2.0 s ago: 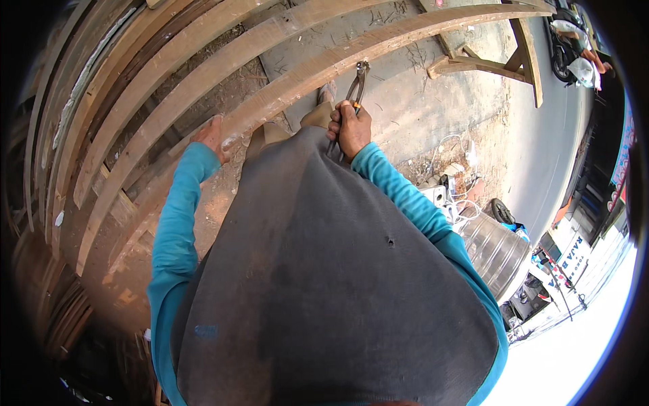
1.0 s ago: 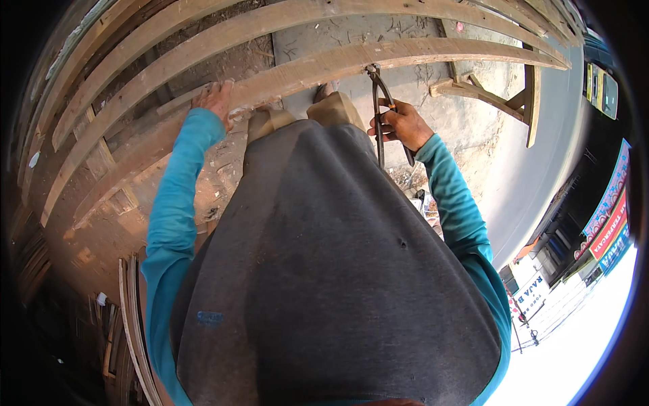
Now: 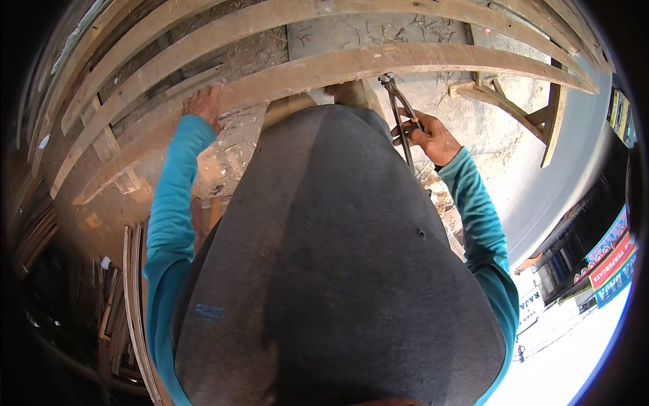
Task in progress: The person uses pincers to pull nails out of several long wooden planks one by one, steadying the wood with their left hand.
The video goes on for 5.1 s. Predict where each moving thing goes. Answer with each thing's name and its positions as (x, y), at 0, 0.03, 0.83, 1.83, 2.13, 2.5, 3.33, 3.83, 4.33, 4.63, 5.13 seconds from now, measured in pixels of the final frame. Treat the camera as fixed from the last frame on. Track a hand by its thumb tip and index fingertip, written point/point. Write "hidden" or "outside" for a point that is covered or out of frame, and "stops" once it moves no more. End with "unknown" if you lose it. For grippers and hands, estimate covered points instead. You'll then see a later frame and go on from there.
metal pincers: (405, 114) (398, 115) (349, 125) (370, 119) (371, 119) (362, 120) (362, 129) (372, 120) (319, 106) (343, 127) (388, 119)
long reddish wooden plank with white stains: (309, 72) (309, 71) (279, 82) (300, 69) (300, 70) (300, 70) (296, 69) (296, 71) (297, 71) (296, 69) (290, 75)
left hand: (219, 124)/(219, 86) (219, 124)/(220, 86) (225, 117)/(228, 83) (221, 118)/(222, 79) (222, 118)/(223, 78) (219, 120)/(218, 80) (224, 112)/(224, 76) stops
right hand: (416, 132)/(399, 118) (410, 134)/(393, 118) (345, 117)/(337, 124) (381, 138)/(364, 114) (384, 132)/(365, 114) (356, 119)/(341, 120) (363, 143)/(361, 120) (371, 124)/(354, 113) (307, 104)/(302, 108) (342, 141)/(340, 120) (386, 124)/(373, 116)

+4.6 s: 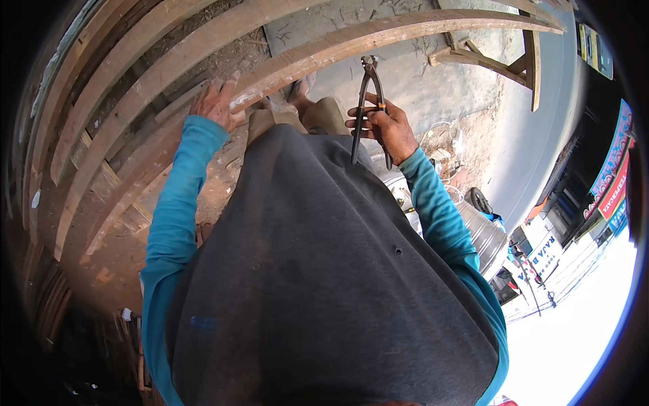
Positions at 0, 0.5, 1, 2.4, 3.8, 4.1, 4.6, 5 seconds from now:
metal pincers: (370, 104) (410, 88) (349, 88) (356, 110) (319, 119) (316, 110) (329, 117) (306, 80)
long reddish wooden plank with white stains: (307, 57) (302, 63) (311, 57) (270, 72) (280, 73) (283, 60) (275, 66) (278, 47)
left hand: (236, 114)/(234, 75) (238, 116)/(236, 76) (234, 114)/(231, 72) (171, 153)/(163, 128) (174, 160)/(163, 132) (169, 158)/(159, 128) (171, 158)/(162, 128) (164, 145)/(160, 122)
right hand: (374, 116)/(363, 98) (412, 93)/(394, 89) (340, 82)/(335, 90) (371, 128)/(349, 107) (311, 115)/(302, 126) (309, 113)/(302, 119) (315, 115)/(314, 122) (294, 89)/(302, 88)

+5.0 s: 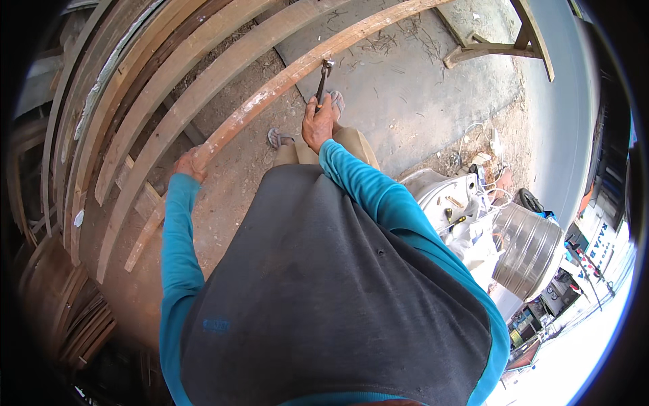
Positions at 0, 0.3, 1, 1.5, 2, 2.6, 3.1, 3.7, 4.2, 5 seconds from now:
metal pincers: (320, 91) (363, 90) (358, 91) (367, 82) (333, 97) (356, 91) (363, 86) (354, 87) (338, 94) (334, 93)
long reddish wooden plank with white stains: (294, 73) (302, 70) (297, 69) (313, 61) (303, 62) (294, 73) (291, 74) (285, 79) stops
left hand: (203, 170)/(198, 149) (204, 172)/(199, 150) (208, 153)/(199, 122) (211, 155)/(200, 123) (204, 150)/(197, 119) (212, 154)/(200, 122) stops
right hand: (311, 101)/(319, 100) (352, 98)/(349, 90) (370, 104)/(352, 88) (369, 82)/(354, 86) (322, 104)/(322, 107) (366, 103)/(350, 91) (374, 92)/(353, 90) (348, 85)/(343, 96) (339, 99)/(331, 91) (327, 85)/(324, 96)

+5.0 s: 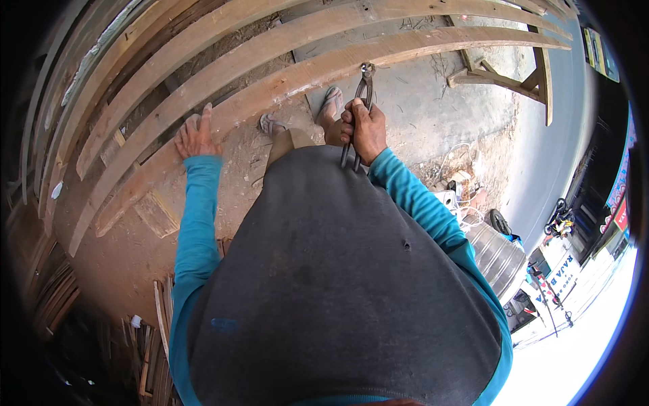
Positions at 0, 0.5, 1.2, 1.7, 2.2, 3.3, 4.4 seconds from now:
metal pincers: (360, 109) (373, 108) (368, 118) (327, 107) (347, 124) (343, 133) (354, 125)
long reddish wooden plank with white stains: (304, 75) (306, 66) (296, 75) (285, 75) (282, 80) (271, 85) (280, 77)
left hand: (212, 143)/(208, 106) (207, 135)/(204, 102) (212, 136)/(208, 103) (210, 130)/(207, 98) (213, 132)/(209, 100) (214, 131)/(212, 100) (208, 132)/(205, 103)
right hand: (355, 98)/(349, 108) (365, 116)/(359, 108) (374, 121)/(355, 106) (319, 109)/(317, 113) (354, 131)/(342, 115) (348, 144)/(338, 124) (347, 130)/(342, 118)

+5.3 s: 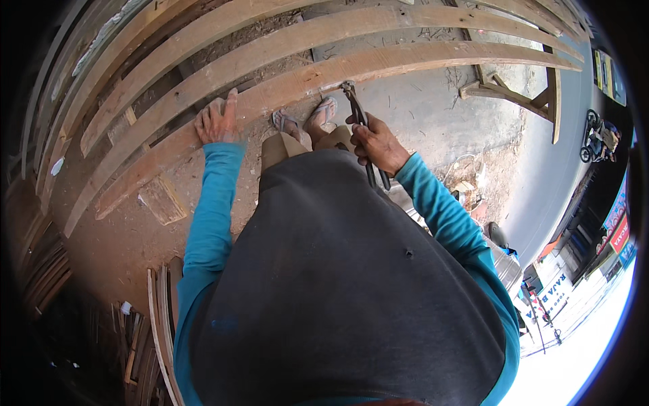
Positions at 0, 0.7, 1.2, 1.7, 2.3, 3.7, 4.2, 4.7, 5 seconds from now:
metal pincers: (363, 124) (355, 99) (403, 110) (431, 121) (378, 142) (337, 117) (370, 125) (365, 134) (363, 147)
long reddish wooden plank with white stains: (311, 79) (372, 39) (384, 50) (380, 49) (306, 72) (360, 71) (350, 66) (349, 69) (307, 91)
left hand: (236, 124)/(232, 92) (225, 116)/(220, 92) (241, 127)/(231, 102) (214, 152)/(192, 113) (202, 151)/(196, 127) (207, 152)/(197, 130) (200, 153)/(193, 131) (201, 161)/(192, 137) (198, 160)/(193, 134)
right hand: (357, 128)/(350, 121) (350, 116)/(352, 103) (407, 112)/(396, 107) (431, 125)/(425, 112) (379, 160)/(380, 131) (339, 134)/(337, 111) (369, 139)/(367, 120) (368, 146)/(367, 131) (366, 156)/(362, 136)

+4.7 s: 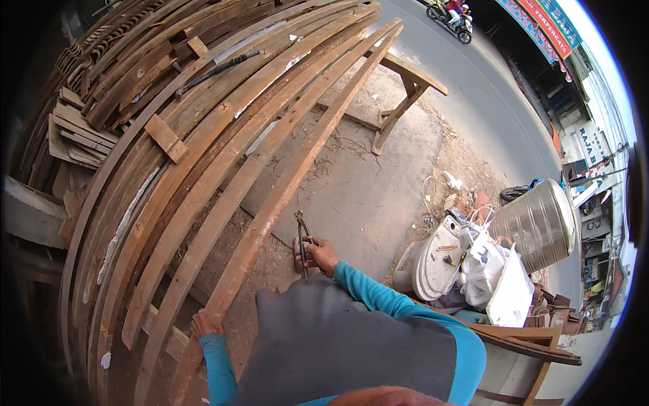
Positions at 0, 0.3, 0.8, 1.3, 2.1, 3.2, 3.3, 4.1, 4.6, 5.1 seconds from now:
metal pincers: (303, 240) (305, 247) (291, 252) (288, 253) (274, 267) (305, 239) (310, 244) (302, 252) stops
long reddish wooden plank with white stains: (272, 210) (256, 242) (252, 244) (250, 252) (248, 254) (253, 253) (253, 254) (250, 259) stops
right hand: (309, 245)/(304, 237) (309, 250)/(301, 242) (304, 261)/(291, 253) (303, 259)/(289, 256) (269, 272)/(271, 278) (310, 240)/(303, 242) (315, 244)/(306, 246) (309, 252)/(300, 254) (309, 252)/(301, 251) (310, 251)/(302, 248)

